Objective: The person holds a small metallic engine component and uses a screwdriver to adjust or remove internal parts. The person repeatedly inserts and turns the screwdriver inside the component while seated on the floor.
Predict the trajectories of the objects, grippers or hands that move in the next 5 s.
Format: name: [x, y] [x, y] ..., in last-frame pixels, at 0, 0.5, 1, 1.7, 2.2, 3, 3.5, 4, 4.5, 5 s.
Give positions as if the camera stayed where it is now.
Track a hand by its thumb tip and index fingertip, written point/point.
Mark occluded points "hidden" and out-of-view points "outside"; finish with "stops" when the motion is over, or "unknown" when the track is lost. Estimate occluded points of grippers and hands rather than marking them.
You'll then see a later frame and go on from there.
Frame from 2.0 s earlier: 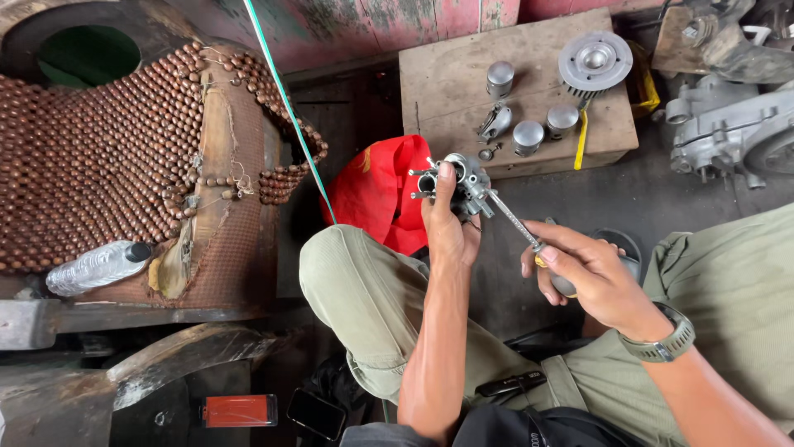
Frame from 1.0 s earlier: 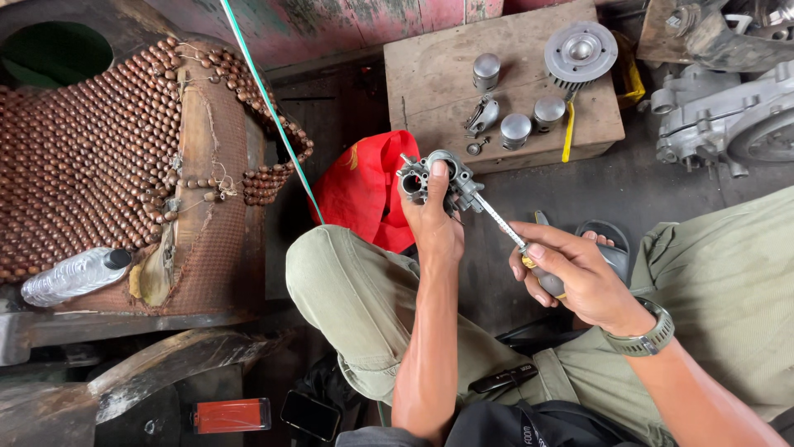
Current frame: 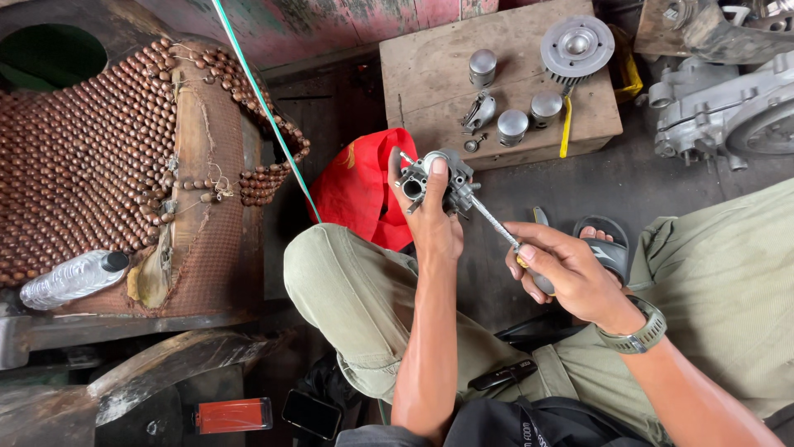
metal carburetor body: [435, 189] [438, 187] [438, 186] [440, 184] [439, 183] [443, 184] [447, 185] [448, 184] [456, 181] [462, 183]
yellow and black screwdriver: [516, 248] [523, 249] [524, 251] [525, 244] [526, 235] [534, 236] [537, 230] [530, 224] stops
small metal pipe fitting: [466, 194] [472, 195] [474, 195] [476, 189] [471, 188] [476, 189] [482, 188] [482, 186] [489, 185] [493, 186]
metal carburetor top cover: [442, 165] [445, 165] [446, 164] [445, 162] [442, 163] [446, 162] [449, 163] [450, 163] [458, 161] [466, 164]
left hand: [442, 162]/[395, 150] [445, 164]/[421, 155] [443, 167]/[416, 153] [446, 160]/[420, 151] [446, 159]/[424, 154] [448, 156]/[425, 152] [455, 157]/[430, 152] [459, 158]/[432, 153] [465, 158]/[439, 154] [475, 160]/[449, 157]
right hand: [528, 250]/[500, 228] [534, 250]/[505, 228] [533, 251]/[505, 230] [521, 251]/[507, 225] [523, 247]/[513, 215] [532, 240]/[516, 222] [529, 227]/[520, 225] [527, 231]/[524, 226] [523, 228]/[519, 224] [520, 228]/[518, 227]

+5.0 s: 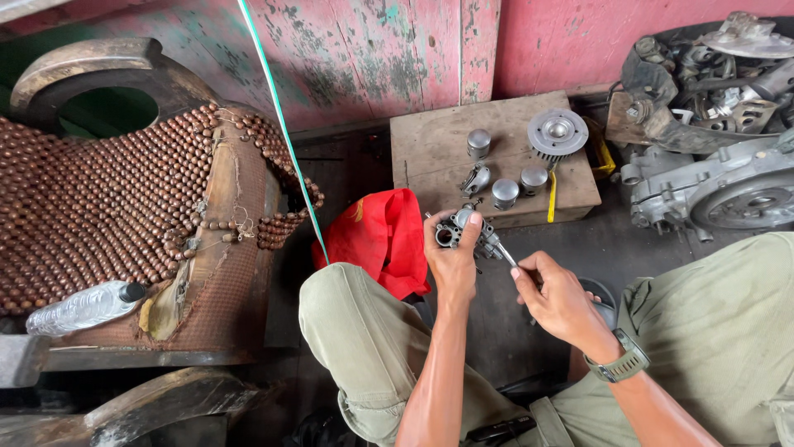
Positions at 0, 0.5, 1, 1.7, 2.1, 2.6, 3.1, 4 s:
yellow and black screwdriver: [522, 272] [523, 272] [524, 272] [524, 271] [527, 269] [525, 269] [541, 265] [530, 256]
right hand: [516, 277]/[513, 277] [518, 272]/[512, 277] [518, 273]/[511, 275] [521, 273]/[516, 272] [521, 272]/[514, 273] [520, 273]/[515, 275] [524, 259]/[519, 254] [506, 251]/[510, 247]

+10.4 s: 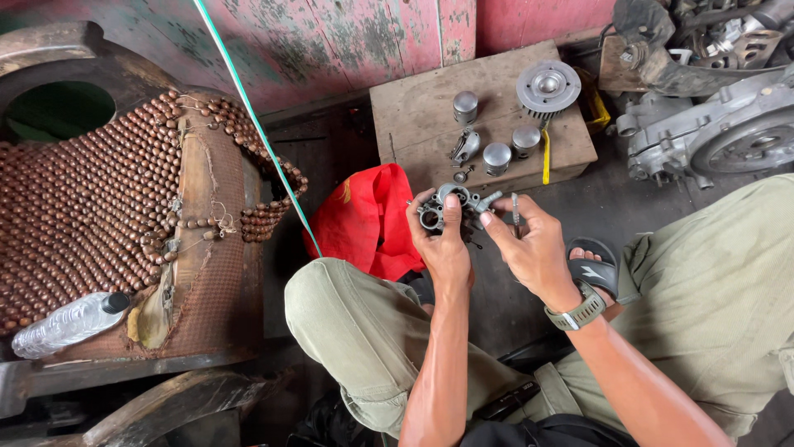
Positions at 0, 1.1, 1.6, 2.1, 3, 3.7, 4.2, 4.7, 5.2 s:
small metal pipe fitting: [488, 201] [489, 204] [488, 208] [488, 216] stops

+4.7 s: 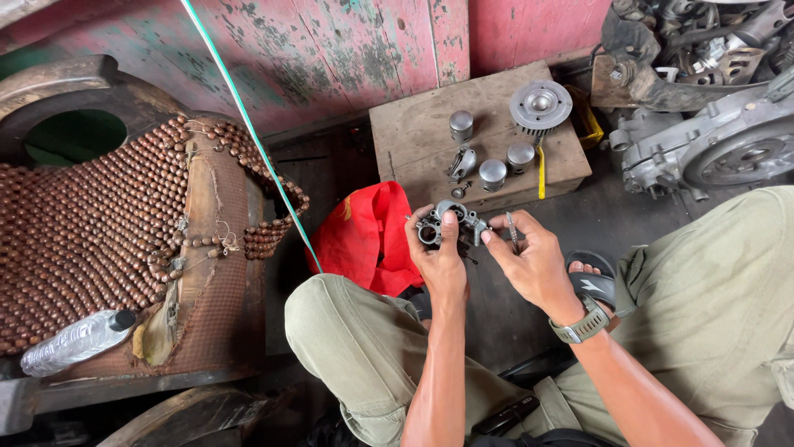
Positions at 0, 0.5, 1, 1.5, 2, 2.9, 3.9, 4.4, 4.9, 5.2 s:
metal carburetor body: [447, 228] [448, 230] [423, 249] [405, 256] [403, 248] [405, 245] [413, 242] [413, 243] stops
yellow and black screwdriver: [514, 236] [512, 246] [487, 258] [499, 254] [491, 236] [467, 201] hidden hidden [479, 173] [447, 166]
small metal pipe fitting: [479, 232] [476, 237] [451, 253] [472, 227] [473, 218] [437, 198] stops
metal carburetor top cover: [450, 210] [451, 213] [426, 229] [401, 236] [399, 230] [402, 229] [421, 220] [420, 216] [443, 172] [432, 168]
left hand: [454, 214]/[433, 209] [451, 213]/[432, 207] [425, 232]/[406, 227] [391, 241]/[381, 239] [382, 233]/[378, 232] [387, 231]/[383, 231] [374, 243]/[394, 220] [374, 237]/[392, 217] [370, 245]/[387, 226] [365, 244]/[378, 226]
right hand: [490, 236]/[491, 228] [487, 232]/[487, 222] [461, 244]/[458, 237] [483, 221]/[481, 215] [479, 214]/[481, 216] [461, 198]/[459, 194] [425, 233]/[415, 207] [422, 227]/[415, 204] [450, 180]/[446, 157] [434, 172]/[441, 162]

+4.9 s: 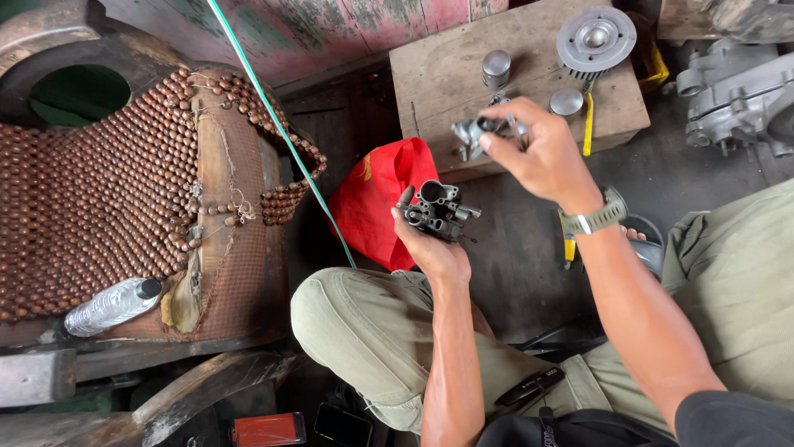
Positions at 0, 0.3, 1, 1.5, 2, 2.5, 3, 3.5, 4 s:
metal carburetor body: [438, 212] [433, 214] [448, 220] [446, 217] [470, 214] [489, 215] [472, 219] [479, 211] [487, 205]
yellow and black screwdriver: [521, 132] [479, 119] [479, 129] [475, 134] [504, 140] [561, 186] [566, 214] [584, 207] [586, 194]
metal carburetor top cover: [478, 130] [461, 121] hidden hidden [469, 137] stops
left hand: [392, 214]/[411, 191] [386, 213]/[401, 191] [406, 215]/[417, 195] [401, 215]/[423, 189] [421, 207]/[448, 190] [439, 206]/[468, 189] [419, 210]/[453, 193] [426, 201]/[465, 187] [445, 192]/[478, 176]
right hand: [485, 140]/[482, 112] [463, 126]/[472, 114] [473, 137]/[467, 117] [461, 136]/[466, 130] [491, 147]/[505, 160] [550, 197]/[553, 201] [557, 216]/[530, 209] [579, 199]/[554, 167] [583, 203]/[553, 162]

